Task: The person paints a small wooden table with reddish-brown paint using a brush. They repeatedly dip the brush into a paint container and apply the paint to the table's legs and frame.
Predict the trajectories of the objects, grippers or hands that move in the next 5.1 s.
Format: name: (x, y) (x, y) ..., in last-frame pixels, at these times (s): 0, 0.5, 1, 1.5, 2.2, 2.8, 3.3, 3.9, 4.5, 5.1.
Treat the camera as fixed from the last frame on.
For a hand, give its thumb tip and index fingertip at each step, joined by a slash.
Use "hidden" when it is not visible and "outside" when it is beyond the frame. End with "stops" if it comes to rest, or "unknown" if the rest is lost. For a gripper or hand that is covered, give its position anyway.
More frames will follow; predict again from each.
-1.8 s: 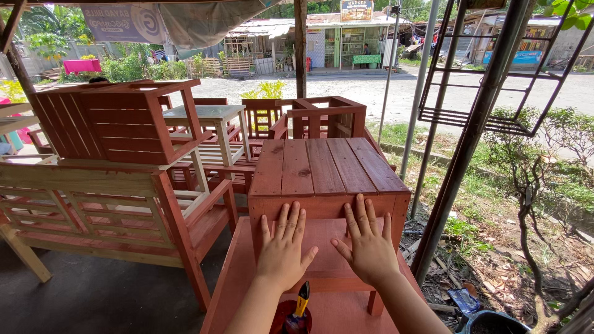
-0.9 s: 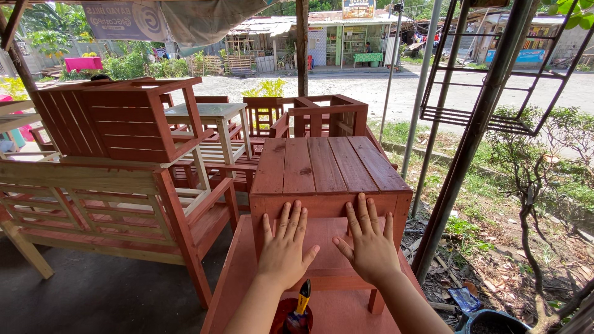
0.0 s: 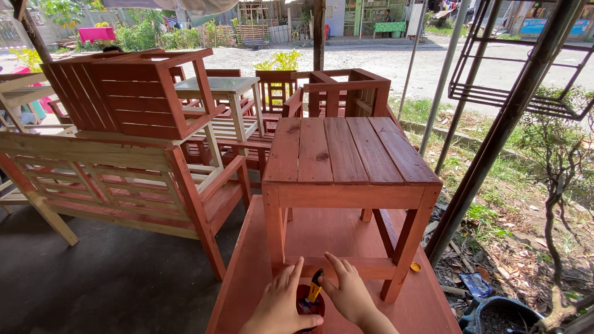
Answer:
yellow-handled paintbrush: (313, 294) (309, 294) (310, 308) (304, 322) (342, 298) (346, 298) (349, 298) (339, 317) (332, 293) (315, 307)
red-stained plastic paint container: (309, 308) (303, 320) (304, 320) (313, 305) (328, 316) (320, 320) (320, 315) (309, 312) stops
left hand: (317, 322)/(297, 261) (297, 321)/(294, 281) outside/(296, 278) (319, 323)/(297, 270) outside/(313, 279) (338, 332)/(314, 283) (328, 319)/(302, 283) (325, 315)/(305, 285) (324, 318)/(297, 285) (324, 321)/(309, 294)
right hand: (320, 280)/(328, 253) (306, 302)/(308, 291) (308, 317)/(307, 303) (303, 333)/(299, 322) (339, 294)/(348, 284) (324, 319)/(326, 308) (363, 284)/(368, 287) (365, 298)/(363, 309) (331, 296)/(341, 292) (318, 312)/(319, 303)

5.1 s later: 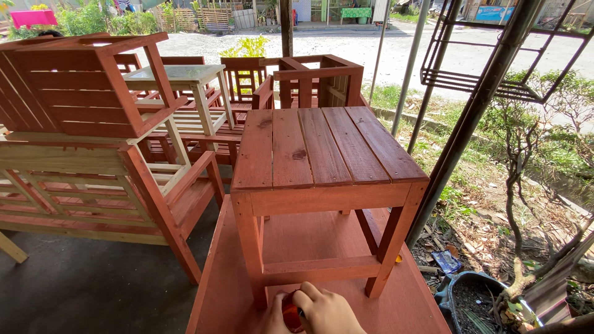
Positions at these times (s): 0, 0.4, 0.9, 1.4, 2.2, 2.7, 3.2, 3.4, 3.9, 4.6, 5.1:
yellow-handled paintbrush: (301, 311) (314, 284) (317, 281) (311, 282) (342, 259) (333, 271) (329, 274) (328, 275) (331, 273) (333, 239) (320, 230)
red-stained plastic paint container: (292, 314) (295, 308) (295, 307) (286, 310) (291, 307) (291, 307) (288, 305) (286, 305) (292, 303) (272, 278) (258, 256)
left hand: (309, 318)/(292, 291) (307, 329)/(284, 284) (301, 331)/(280, 284) (291, 330)/(272, 284) (267, 259)/(259, 227) (264, 298)/(258, 265) (294, 326)/(267, 281) (301, 324)/(271, 276) (303, 317)/(281, 278) (290, 283)/(262, 239) (275, 267)/(244, 224)
right hand: (303, 312)/(304, 303) (313, 286)/(324, 282) (315, 275)/(324, 272) (315, 273)/(322, 272) (367, 252)/(367, 250) (351, 262)/(352, 262) (346, 262)/(347, 264) (345, 262)/(346, 262) (352, 260)/(351, 259) (362, 229)/(363, 224) (340, 231)/(346, 229)

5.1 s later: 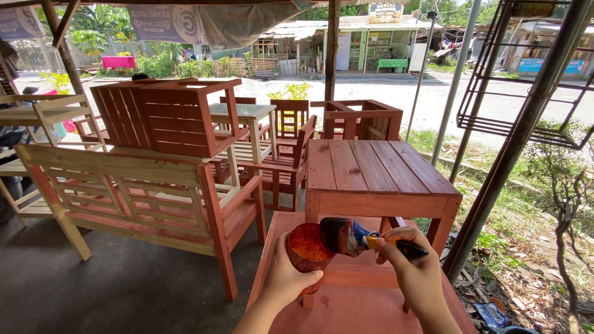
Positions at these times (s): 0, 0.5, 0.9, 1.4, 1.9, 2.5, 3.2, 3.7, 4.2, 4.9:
yellow-handled paintbrush: (364, 240) (343, 235) (339, 243) (373, 230) (359, 236) (373, 229) (390, 224) (370, 230) (376, 220) (442, 223)
red-stained plastic paint container: (309, 257) (317, 256) (321, 261) (320, 251) (322, 258) (304, 253) (302, 257) (301, 259) (319, 265) (400, 256)
left hand: (320, 272)/(295, 233) (328, 271)/(311, 233) (333, 275)/(317, 237) (335, 271)/(310, 223) (336, 273)/(314, 224) (316, 268)/(295, 228) (314, 273)/(291, 234) (312, 274)/(286, 233) (329, 284)/(305, 241) (418, 273)/(382, 235)
right hand: (381, 242)/(387, 242) (346, 244)/(351, 236) (348, 265)/(346, 258) (395, 222)/(396, 221) (390, 216)/(381, 223) (389, 236)/(398, 231) (399, 236)/(408, 233) (379, 244)/(387, 238) (385, 231)/(392, 227) (456, 233)/(464, 231)

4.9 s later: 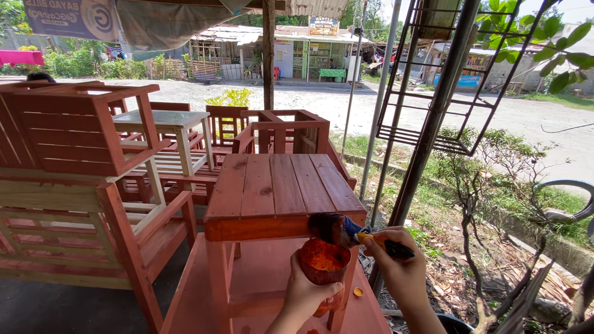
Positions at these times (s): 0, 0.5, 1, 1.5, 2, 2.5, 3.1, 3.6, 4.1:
yellow-handled paintbrush: (357, 235) (359, 249) (344, 262) (340, 269) (346, 265) (279, 247) (294, 239) (385, 240) (409, 246)
red-stained plastic paint container: (323, 270) (327, 281) (323, 282) (319, 283) (311, 285) (263, 287) (255, 290) (294, 286) (296, 284)
left hand: (340, 284)/(309, 248) (339, 299)/(315, 255) (333, 304)/(311, 258) (327, 306)/(306, 263) (322, 305)/(300, 260) (276, 298)/(243, 262) (267, 307)/(238, 266) (306, 302)/(275, 263) (309, 300)/(278, 260)
right hand: (369, 243)/(376, 240) (367, 252)/(374, 249) (344, 269)/(352, 263) (348, 282)/(351, 278) (357, 271)/(361, 269) (291, 253)/(295, 251) (304, 250)/(309, 245) (402, 253)/(405, 248) (429, 256)/(433, 255)

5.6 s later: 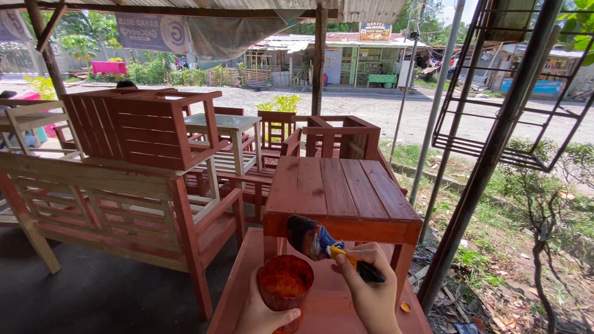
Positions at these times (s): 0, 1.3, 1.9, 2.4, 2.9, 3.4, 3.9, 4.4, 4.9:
yellow-handled paintbrush: (330, 249) (355, 284) (328, 272) (321, 296) (309, 288) (309, 284) (317, 281) (306, 297) (335, 266)
red-stained plastic paint container: (285, 289) (259, 291) (251, 293) (248, 303) (247, 307) (245, 309) (247, 306) (251, 305) (244, 306)
left hand: (296, 305)/(267, 264) (268, 304)/(244, 264) (264, 307)/(235, 266) (260, 318)/(227, 275) (259, 321)/(226, 281) (257, 323)/(224, 282) (259, 321)/(227, 280) (263, 318)/(231, 278) (255, 319)/(223, 280)
right hand: (341, 259)/(345, 259) (378, 288)/(377, 291) (347, 271)/(345, 275) (337, 291)/(340, 292) (320, 280)/(321, 280) (320, 278)/(321, 280) (327, 276)/(328, 279) (317, 293)/(318, 296) (354, 264)/(353, 268)

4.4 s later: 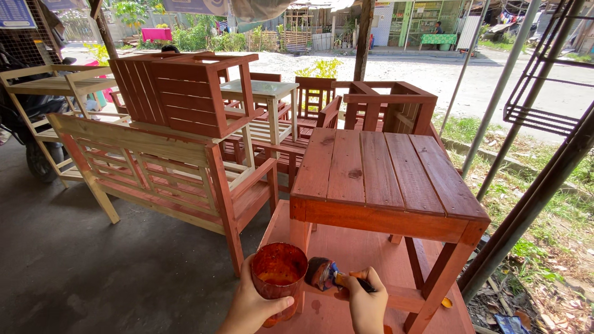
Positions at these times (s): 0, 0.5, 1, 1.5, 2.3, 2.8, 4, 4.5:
yellow-handled paintbrush: (336, 277) (369, 249) (353, 256) (352, 275) (338, 261) (387, 271) (386, 285) (404, 263)
red-stained plastic paint container: (279, 279) (272, 279) (274, 278) (278, 281) (280, 279) (300, 280) (296, 274) (300, 269)
left hand: (290, 295)/(261, 250) (283, 294)/(253, 251) (288, 293)/(258, 249) (290, 296)/(262, 252) (293, 294)/(265, 248) (313, 296)/(287, 251) (311, 290)/(283, 246) (314, 282)/(285, 240)
right hand: (348, 275)/(349, 279) (391, 250)/(390, 253) (372, 255)/(371, 261) (373, 271)/(372, 273) (342, 249)/(347, 254) (391, 261)/(400, 262) (370, 305)/(367, 292) (379, 309)/(374, 281)

